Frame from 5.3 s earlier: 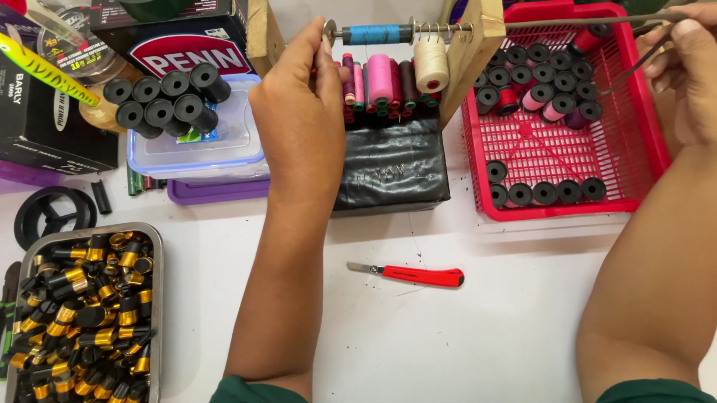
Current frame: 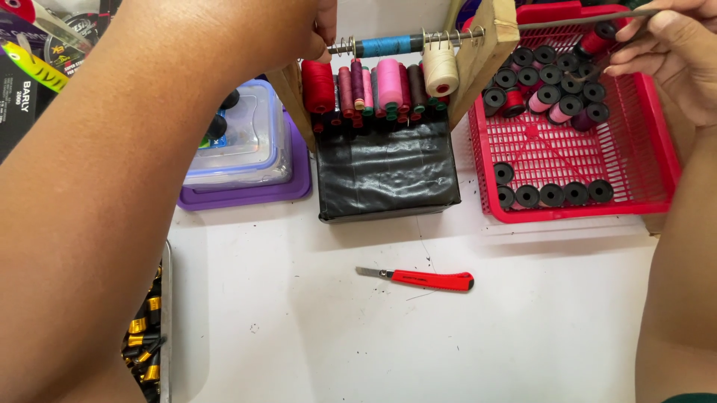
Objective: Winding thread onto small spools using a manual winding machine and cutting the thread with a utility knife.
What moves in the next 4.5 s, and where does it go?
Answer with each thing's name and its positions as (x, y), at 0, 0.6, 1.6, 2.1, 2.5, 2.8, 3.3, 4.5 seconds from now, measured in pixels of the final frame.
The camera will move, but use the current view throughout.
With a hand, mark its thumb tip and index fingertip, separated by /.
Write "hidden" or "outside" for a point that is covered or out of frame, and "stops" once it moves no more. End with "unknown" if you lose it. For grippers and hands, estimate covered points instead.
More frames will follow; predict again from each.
metal coil spring: hidden (343, 44) hidden hidden (325, 55) stops
metal crank rod: (479, 34) (479, 31) (457, 37) (448, 33) (438, 32) (439, 33) hidden hidden
right hand: (657, 18)/(640, 12) (651, 21)/(635, 21) (579, 34)/(561, 23) (579, 29)/(562, 22) (572, 23)/(560, 19) (568, 24)/(558, 20) (652, 27)/(635, 50) (415, 303)/(416, 301)

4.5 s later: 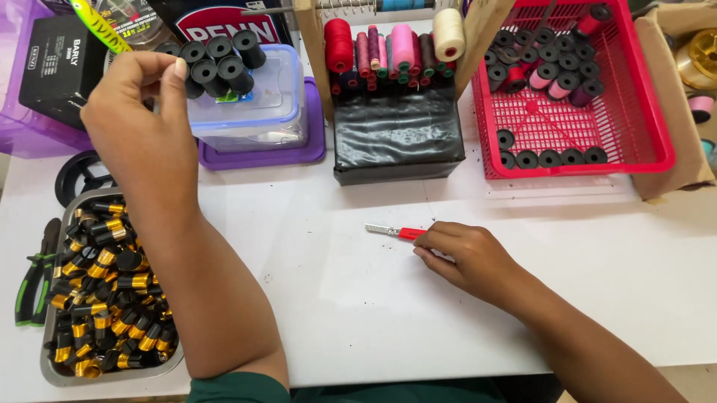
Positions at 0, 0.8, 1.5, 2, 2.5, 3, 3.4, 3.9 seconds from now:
empty black plastic spool: (236, 75) (245, 71) (461, 119) (489, 103) (489, 102) (423, 135) (412, 144) (404, 152)
left hand: (183, 65)/(189, 71) (245, 69)/(233, 71) (445, 139)/(439, 135) (387, 54)/(386, 38) (410, 77)/(417, 77) (408, 130)/(412, 131) (391, 113)/(397, 118) (377, 126)/(383, 128)
right hand: (419, 251)/(420, 249) (426, 242)/(425, 238) (470, 146)/(474, 107) (494, 126)/(508, 92) (494, 121)/(497, 91) (430, 154)/(429, 124) (421, 157)/(417, 134) (409, 170)/(404, 140)

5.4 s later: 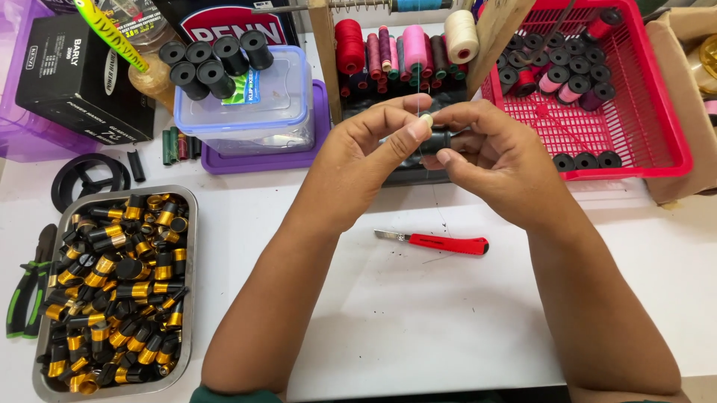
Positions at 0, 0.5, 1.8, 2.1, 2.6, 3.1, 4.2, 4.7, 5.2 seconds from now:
empty black plastic spool: (432, 141) (421, 149) (408, 151) (413, 153) (408, 152) (409, 155) (491, 116) (463, 127) (424, 170)
left hand: (421, 127)/(426, 139) (412, 115)/(420, 121) (408, 106)/(412, 118) (410, 107)/(414, 118) (410, 106)/(413, 118) (410, 104)/(416, 122) (454, 166)/(459, 164) (457, 162)/(446, 170) (425, 146)/(414, 149)
right hand: (441, 158)/(434, 125) (438, 158)/(427, 136) (423, 167)/(412, 151) (417, 167)/(413, 152) (418, 164)/(414, 150) (420, 164)/(416, 156) (491, 136)/(506, 100) (467, 150)/(471, 117) (432, 185)/(427, 157)

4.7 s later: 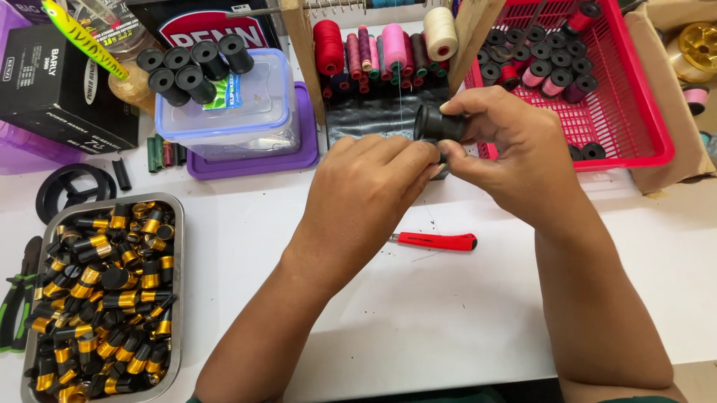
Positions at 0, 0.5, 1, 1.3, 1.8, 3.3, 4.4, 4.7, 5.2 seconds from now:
empty black plastic spool: (440, 124) (403, 169) (399, 187) (404, 186) (413, 175) (425, 142) (478, 180) (510, 97) (431, 133)
left hand: (434, 160)/(423, 168) (399, 145)/(388, 148) (396, 138)/(390, 139) (406, 135)/(403, 134) (408, 137)/(414, 142) (413, 142)/(406, 157) (410, 144)/(424, 125) (439, 191)/(443, 169) (438, 201)/(429, 199)
right hand: (445, 147)/(447, 114) (412, 183)/(404, 156) (406, 206)/(407, 173) (409, 206)/(416, 174) (419, 191)/(423, 162) (419, 162)/(420, 137) (479, 208)/(498, 160) (515, 117)/(533, 84) (439, 153)/(442, 121)

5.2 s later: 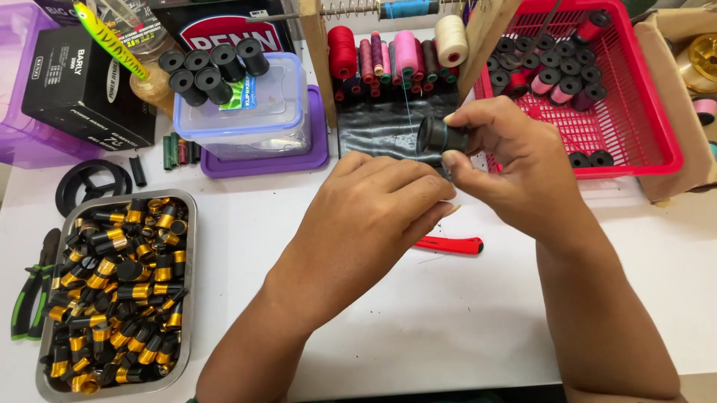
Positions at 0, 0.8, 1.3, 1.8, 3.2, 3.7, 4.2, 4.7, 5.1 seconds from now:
empty black plastic spool: (443, 137) (410, 195) (440, 171) (455, 140) (439, 210) (440, 203) (438, 199) (431, 145) (452, 126)
left hand: (449, 203)/(440, 201) (390, 133)/(388, 143) (412, 163)/(417, 158) (442, 160)/(444, 101) (437, 212)/(437, 208) (434, 198)/(437, 201) (421, 187)/(426, 200) (426, 165)/(429, 152) (435, 154)/(443, 129)
right hand: (450, 156)/(454, 125) (415, 218)/(416, 186) (445, 192)/(454, 156) (453, 163)/(469, 125) (425, 214)/(421, 184) (420, 215)/(427, 172) (413, 210)/(429, 175) (419, 204)/(472, 99) (458, 152)/(475, 109)

